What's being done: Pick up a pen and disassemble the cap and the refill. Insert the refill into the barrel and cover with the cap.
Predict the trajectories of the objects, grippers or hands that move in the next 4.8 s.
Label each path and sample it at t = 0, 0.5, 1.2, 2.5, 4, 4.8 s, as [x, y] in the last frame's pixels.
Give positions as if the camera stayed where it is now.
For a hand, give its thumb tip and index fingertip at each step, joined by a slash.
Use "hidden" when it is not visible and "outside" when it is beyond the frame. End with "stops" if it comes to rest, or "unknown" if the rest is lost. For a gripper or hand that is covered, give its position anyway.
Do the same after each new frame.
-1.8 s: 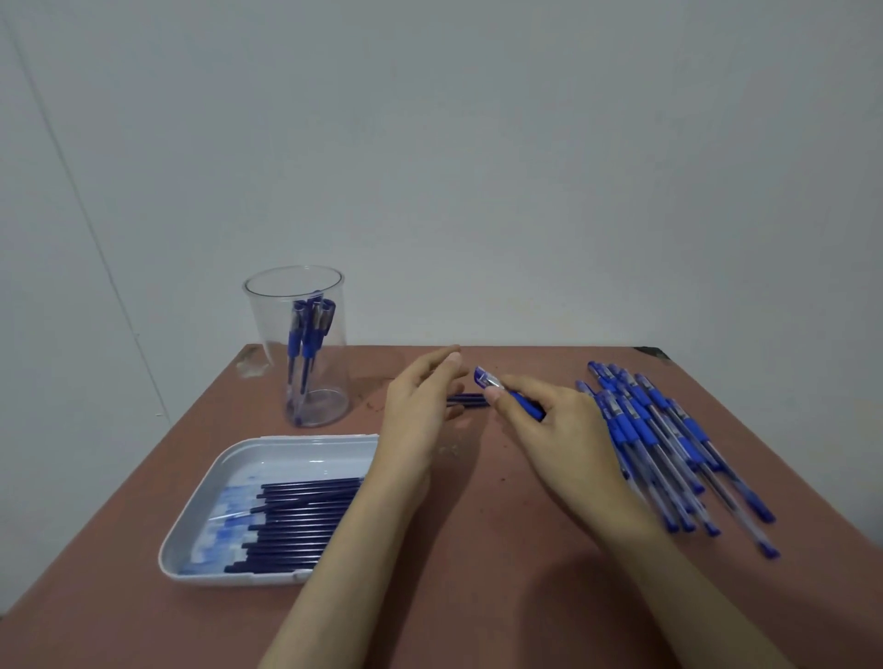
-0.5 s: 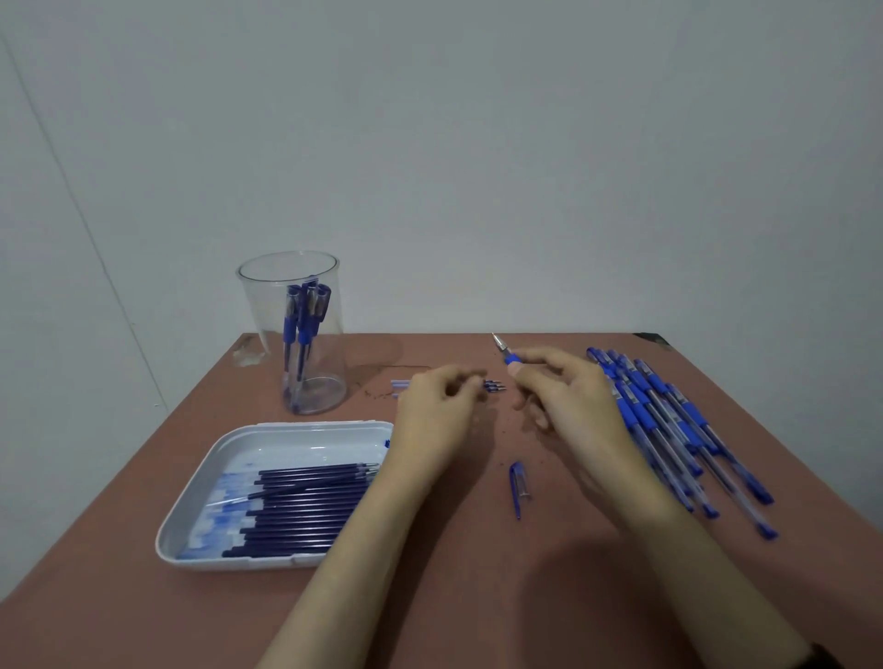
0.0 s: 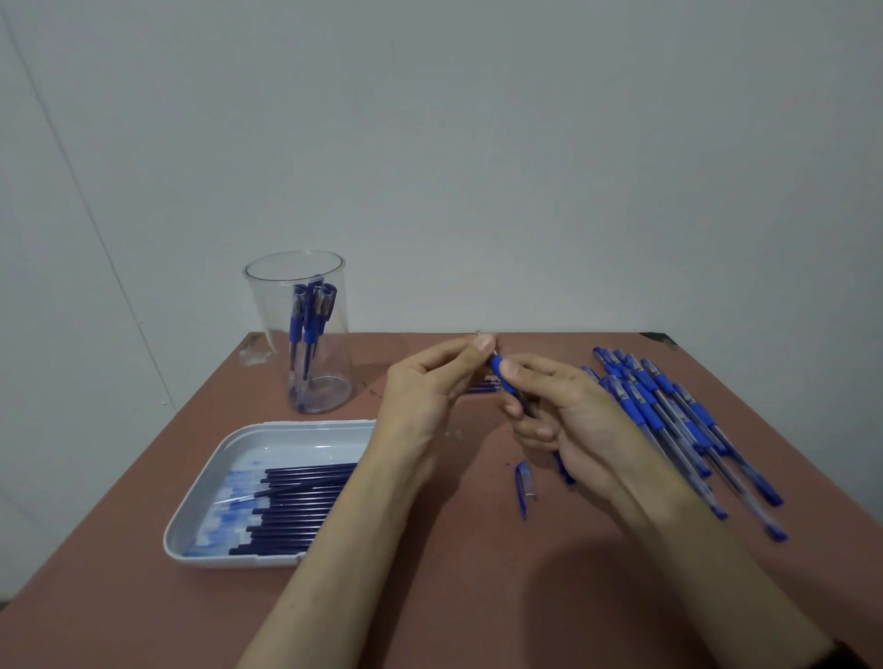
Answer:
blue-grip pen barrel: [528, 408] [541, 396] [525, 375] [506, 387] [523, 371] [451, 425]
silver pen tip cone: [490, 345] [508, 326] [468, 355] [505, 450] stops
dark blue ink refill: hidden hidden [501, 353] [457, 350] [472, 376] [443, 377]
left hand: [495, 343]/[504, 348] [473, 342]/[468, 320] [475, 352]/[475, 349] [448, 333]/[438, 319] [465, 367]/[469, 361] [317, 454]/[347, 450]
right hand: [501, 369]/[481, 378] [514, 355]/[506, 357] [511, 373]/[509, 365] [490, 384]/[484, 377] [509, 369]/[506, 365] [439, 433]/[422, 418]

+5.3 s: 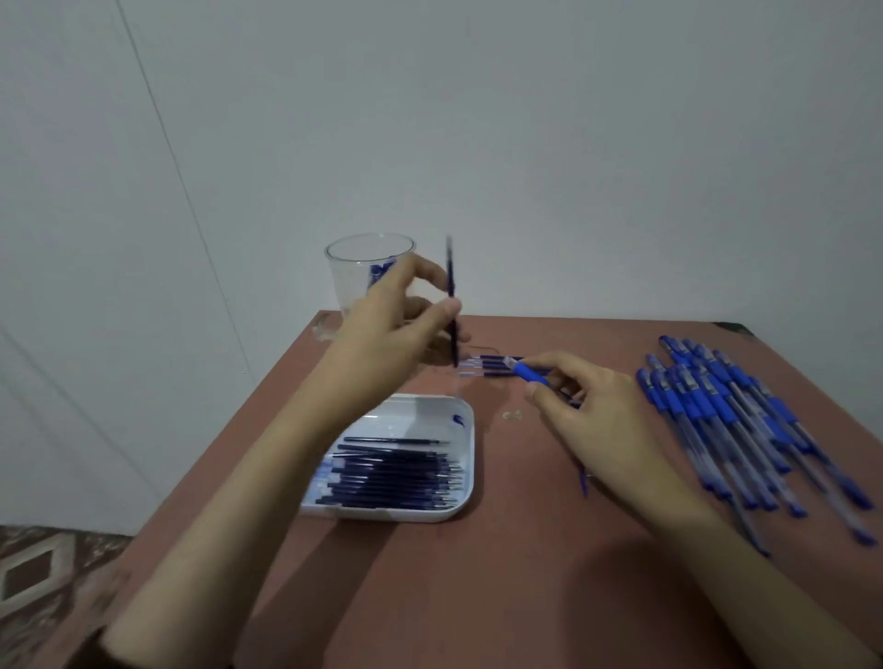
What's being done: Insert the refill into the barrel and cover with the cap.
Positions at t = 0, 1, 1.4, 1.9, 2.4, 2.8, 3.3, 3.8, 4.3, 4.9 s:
blue-grip pen barrel: [544, 382] [577, 366] [579, 370] [599, 376] [605, 370] [588, 353] [596, 369] [583, 384] [581, 378] [581, 389]
silver pen tip cone: [568, 430] [568, 430] [568, 430] [568, 430] [571, 430] [524, 321] [540, 339] [543, 329] [548, 309] [546, 329]
dark blue ink refill: [453, 306] [476, 307] [480, 308] [593, 365] [602, 360] [582, 348] [592, 366] hidden hidden hidden
left hand: [456, 297]/[452, 292] [471, 298]/[461, 285] [479, 302]/[467, 288] [542, 332]/[551, 315] [576, 428]/[582, 419] [519, 325]/[525, 315] [536, 337]/[539, 328] [542, 319]/[529, 297] [546, 317]/[547, 313] [545, 319]/[554, 331]
right hand: [528, 385]/[515, 370] [560, 367]/[551, 351] [556, 371]/[551, 348] [579, 344]/[565, 330] [597, 337]/[576, 328] [570, 354]/[560, 340] [564, 362]/[553, 342] [561, 353]/[539, 349] [564, 345]/[539, 341] [556, 357]/[539, 353]

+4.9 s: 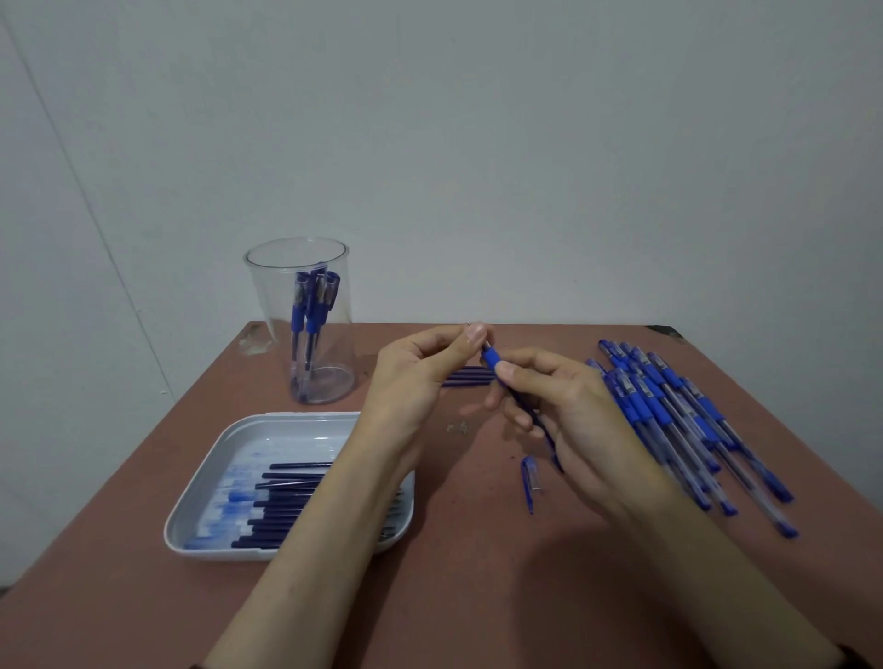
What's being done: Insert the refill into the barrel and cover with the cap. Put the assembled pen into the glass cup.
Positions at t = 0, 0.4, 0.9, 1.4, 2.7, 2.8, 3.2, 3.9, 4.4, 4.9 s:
blue-grip pen barrel: [521, 400] [543, 386] [562, 380] [520, 362] [510, 370] [505, 350] [328, 143] [292, 319] hidden hidden
clear pen cap with blue clip: [530, 480] [530, 480] [541, 449] [442, 322] [476, 331] [485, 306] [358, 71] [287, 277] hidden hidden
silver pen tip cone: [484, 339] [511, 317] [539, 309] [488, 335] [479, 337] hidden hidden hidden hidden hidden
left hand: [484, 329]/[493, 341] [487, 327]/[497, 330] [546, 436]/[546, 416] [433, 323]/[428, 308] [467, 326]/[474, 299] [417, 306]/[413, 258] [334, 329]/[213, 232] [329, 326]/[236, 248] [295, 297]/[256, 236] [545, 393]/[558, 379]
right hand: [496, 368]/[478, 365] [520, 350]/[509, 347] [544, 345]/[540, 341] [510, 363]/[504, 356] [494, 364]/[475, 340] [493, 346]/[480, 328] [336, 135]/[335, 100] [252, 246]/[273, 272] [405, 265]/[398, 254] [615, 371]/[640, 378]

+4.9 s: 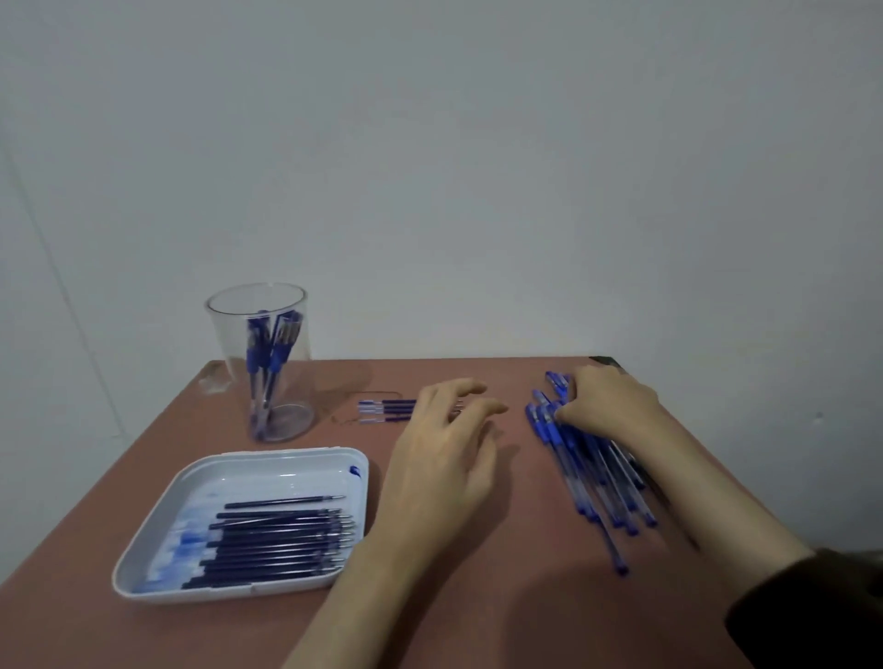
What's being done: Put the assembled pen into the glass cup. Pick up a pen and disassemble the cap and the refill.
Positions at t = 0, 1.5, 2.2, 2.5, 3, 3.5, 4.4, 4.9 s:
blue-grip pen barrel: [585, 435] [475, 401] [480, 416] [521, 395] [499, 403] [470, 437] [453, 402] [482, 405]
clear pen cap with blue clip: [557, 385] [444, 379] [434, 406] [465, 467] [463, 518] [460, 512] stops
silver pen tip cone: hidden hidden hidden [491, 357] [457, 368] [430, 372] [421, 381] [394, 369]
left hand: [484, 425]/[497, 411] [407, 383]/[425, 346] [422, 393]/[427, 389] [460, 438]/[457, 443] [478, 485]/[484, 482] [436, 384]/[456, 377] [428, 387]/[424, 353] [398, 368]/[391, 360]
right hand: [555, 401]/[576, 406] [441, 386]/[437, 391] [427, 415]/[431, 398] [493, 380]/[490, 370] [464, 387]/[455, 365] [444, 392]/[424, 413] [436, 398]/[427, 399] [451, 394]/[449, 394]

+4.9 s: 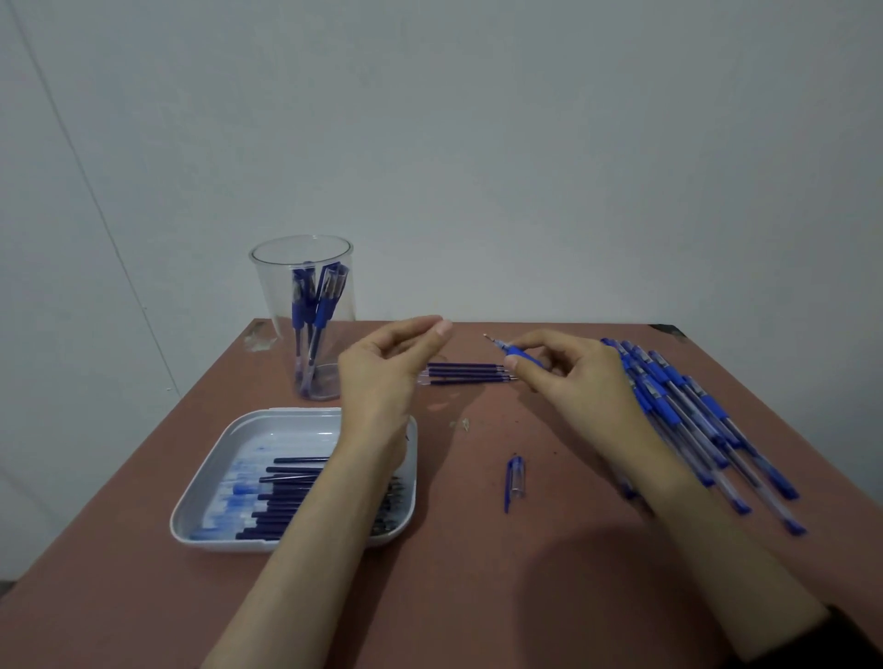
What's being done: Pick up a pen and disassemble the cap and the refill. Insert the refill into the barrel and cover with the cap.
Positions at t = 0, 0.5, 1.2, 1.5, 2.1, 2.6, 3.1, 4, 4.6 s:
blue-grip pen barrel: [541, 368] [544, 369] [517, 368] [516, 379] [529, 364] [545, 351] [541, 354] [417, 403] [524, 362]
silver pen tip cone: [447, 326] [495, 442] [494, 450] stops
blue ink refill: [494, 341] [499, 343] [485, 349] [459, 346] [367, 230] [489, 346] [473, 365] [446, 369] hidden
dark blue ink refill: [306, 459] [306, 459] [306, 459] [306, 459] [306, 459] hidden hidden [336, 452] [429, 307]
left hand: [451, 325]/[443, 317] [499, 444]/[515, 425] [480, 346]/[484, 339] [438, 315]/[437, 323] [361, 221]/[360, 187] [461, 341]/[475, 339] [451, 351]/[476, 357] [328, 446]/[345, 442] [447, 315]/[419, 289]
right hand: [505, 357]/[504, 356] [511, 357]/[509, 354] [492, 363]/[484, 354] [491, 373]/[486, 368] [508, 357]/[501, 354] [523, 338]/[517, 339] [518, 345]/[515, 346] [407, 410]/[383, 387] [510, 361]/[502, 353]

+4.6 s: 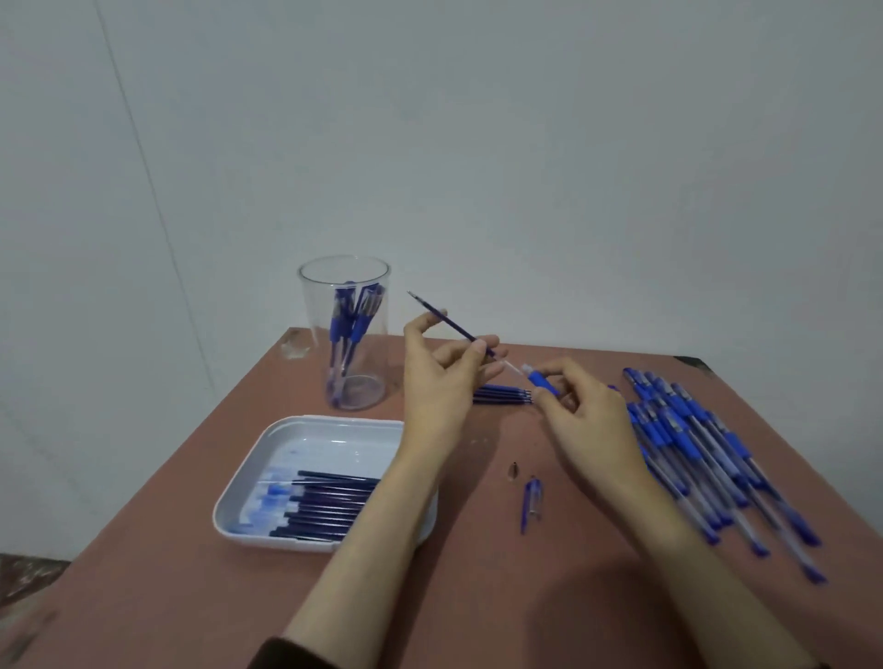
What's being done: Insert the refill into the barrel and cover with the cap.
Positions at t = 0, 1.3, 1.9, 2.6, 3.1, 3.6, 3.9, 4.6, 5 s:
blue-grip pen barrel: [548, 388] [551, 391] [562, 401] [570, 397] [560, 395] [562, 394] [555, 395] [545, 414] [537, 382]
silver pen tip cone: [513, 470] [513, 470] [513, 470] [523, 428] [492, 358] [501, 365] [504, 369] [509, 357] [510, 358]
dark blue ink refill: [461, 331] [455, 336] [560, 368] [574, 379] [557, 391] [561, 392] [556, 394] hidden hidden
left hand: [476, 338]/[451, 313] [479, 342]/[464, 322] [511, 375]/[525, 356] [525, 421]/[531, 419] [491, 359]/[493, 349] [499, 366]/[501, 356] [506, 370]/[502, 347] [512, 352]/[522, 364] [512, 352]/[517, 358]
right hand: [534, 386]/[526, 377] [527, 393]/[522, 375] [554, 362]/[535, 351] [566, 360]/[545, 348] [531, 385]/[519, 371] [532, 386]/[521, 368] [526, 388]/[518, 374] [518, 380]/[507, 376] [519, 378]/[515, 363]

